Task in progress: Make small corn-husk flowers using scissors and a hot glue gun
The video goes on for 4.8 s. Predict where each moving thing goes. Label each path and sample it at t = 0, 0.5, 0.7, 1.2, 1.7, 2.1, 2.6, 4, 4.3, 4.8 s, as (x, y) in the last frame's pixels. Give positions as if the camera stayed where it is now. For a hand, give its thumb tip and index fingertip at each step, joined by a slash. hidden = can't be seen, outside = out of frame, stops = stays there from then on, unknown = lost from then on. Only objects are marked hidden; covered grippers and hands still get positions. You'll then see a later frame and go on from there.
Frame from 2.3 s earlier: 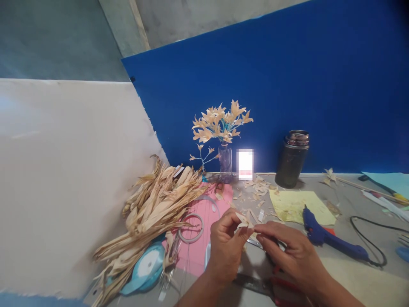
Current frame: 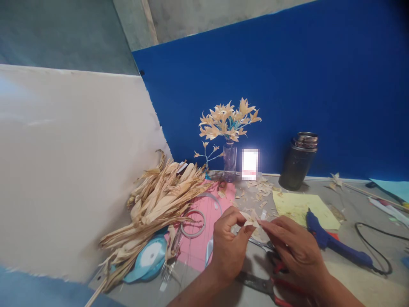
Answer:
small corn-husk flower on wire stem: (251, 221) (253, 223) (255, 224) (255, 220) (247, 218) (248, 220) (244, 214) hidden (254, 208) (239, 219)
left hand: (251, 226)/(248, 233) (254, 230)/(258, 234) (254, 231)/(257, 236) (256, 227)/(253, 236) (257, 221)/(252, 234) (257, 222)/(253, 236) (256, 219)/(249, 228) (249, 214)/(252, 232) (257, 217)/(259, 219) (255, 224)/(247, 221)
right hand: (272, 230)/(256, 224) (272, 230)/(257, 224) (272, 232)/(257, 225) (263, 233)/(258, 231) (260, 236)/(258, 245) (257, 233)/(258, 244) (256, 234)/(256, 244) (262, 222)/(260, 227) (259, 227)/(255, 233) (259, 229)/(254, 233)

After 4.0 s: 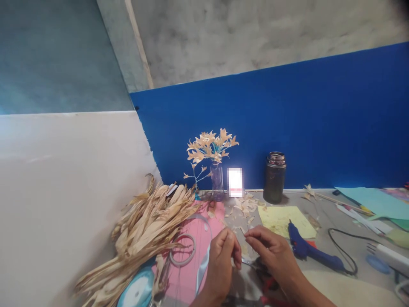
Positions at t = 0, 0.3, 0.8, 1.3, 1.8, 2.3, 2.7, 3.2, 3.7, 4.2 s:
small corn-husk flower on wire stem: hidden (238, 224) (225, 237) (221, 234) (218, 227) (220, 226) (219, 223) (221, 241) (236, 235) (249, 230)
left hand: (233, 230)/(238, 249) (237, 231)/(241, 233) (236, 238)/(231, 237) (229, 233)/(229, 246) (224, 229)/(225, 241) (228, 231)/(228, 244) (229, 235)/(227, 234) (232, 240)/(230, 247) (239, 243)/(240, 261) (251, 230)/(255, 229)
right hand: (247, 237)/(245, 243) (244, 242)/(241, 250) (244, 245)/(241, 250) (244, 246)/(241, 251) (247, 247)/(243, 250) (247, 246)/(244, 252) (248, 246)/(244, 251) (245, 250)/(240, 254) (256, 226)/(252, 230) (252, 228)/(247, 232)

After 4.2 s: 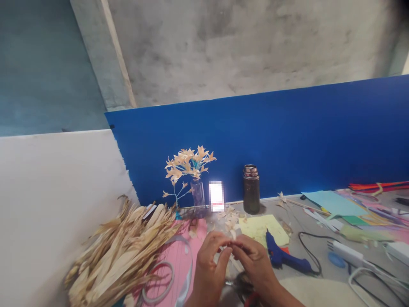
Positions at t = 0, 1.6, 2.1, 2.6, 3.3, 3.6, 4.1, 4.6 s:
small corn-husk flower on wire stem: (225, 247) (277, 207) (282, 177) (282, 186) (282, 200) stops
right hand: (230, 244)/(226, 249) (264, 212)/(261, 211) (288, 205)/(290, 205) unknown

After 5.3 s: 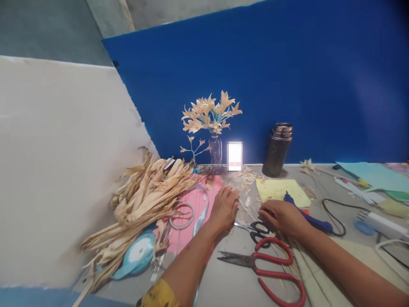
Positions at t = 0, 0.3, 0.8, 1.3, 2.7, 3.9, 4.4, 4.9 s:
small black-handled scissors: (252, 229) (252, 229) (252, 229) (261, 231) hidden (253, 207) stops
thin corn-husk strip: (245, 209) (245, 209) hidden hidden (264, 210) hidden (256, 213) (252, 211)
left hand: (235, 202)/(239, 194) (235, 200)/(237, 203) (215, 187)/(218, 190) (259, 223)/(258, 217) (261, 212)/(264, 214) (261, 212)/(259, 213) (262, 212)/(261, 217) (255, 209)/(256, 216)
right hand: (260, 209)/(263, 217) (263, 207)/(264, 213) (276, 223)/(267, 225) (271, 220)/(272, 224) (262, 204)/(267, 210) (257, 219)/(252, 224) (260, 215)/(264, 223) (266, 203)/(269, 211)

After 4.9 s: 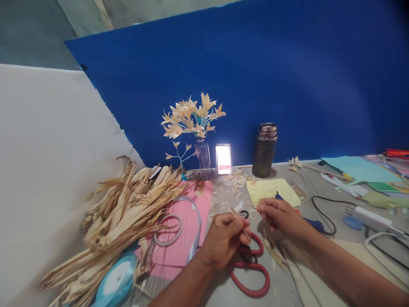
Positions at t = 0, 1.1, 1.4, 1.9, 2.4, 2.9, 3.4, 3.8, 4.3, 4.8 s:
thin corn-husk strip: (240, 223) (228, 221) (236, 214) (245, 218) (241, 215) (246, 222) (246, 226) stops
left hand: (244, 219)/(246, 226) (238, 212)/(242, 225) (247, 222)/(241, 243) (239, 214)/(241, 222) (246, 225)/(248, 230) (240, 222)/(243, 228) (246, 224)/(244, 223) (247, 224)/(250, 228) (245, 220)/(245, 226) (249, 221)/(245, 227)
right hand: (256, 210)/(260, 218) (249, 225)/(260, 231) (246, 241)/(253, 242) (250, 219)/(251, 225) (247, 227)/(249, 230) (247, 222)/(251, 232) (247, 226)/(252, 234) (248, 225)/(253, 234) (246, 224)/(249, 231) (245, 225)/(251, 229)

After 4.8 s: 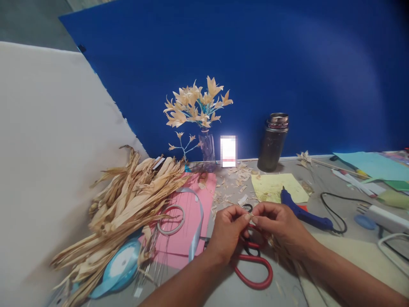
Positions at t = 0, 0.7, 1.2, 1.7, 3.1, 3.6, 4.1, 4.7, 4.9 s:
thin corn-husk strip: (251, 221) (247, 218) (248, 217) (249, 221) hidden (252, 217) (256, 214) (257, 220) (258, 218)
left hand: (254, 214)/(249, 220) (247, 221)/(249, 225) (246, 216)/(247, 219) (246, 213)/(245, 215) (255, 220)/(259, 222) (247, 215)/(250, 215) (251, 214)/(246, 222) (257, 216)/(249, 227) (255, 217)/(250, 226)
right hand: (249, 219)/(255, 223) (248, 220)/(251, 227) (249, 218)/(253, 223) (252, 219)/(256, 225) (256, 222)/(259, 231) (262, 221)/(265, 227) (262, 216)/(250, 206) (255, 219)/(249, 224) (258, 218)/(251, 222)

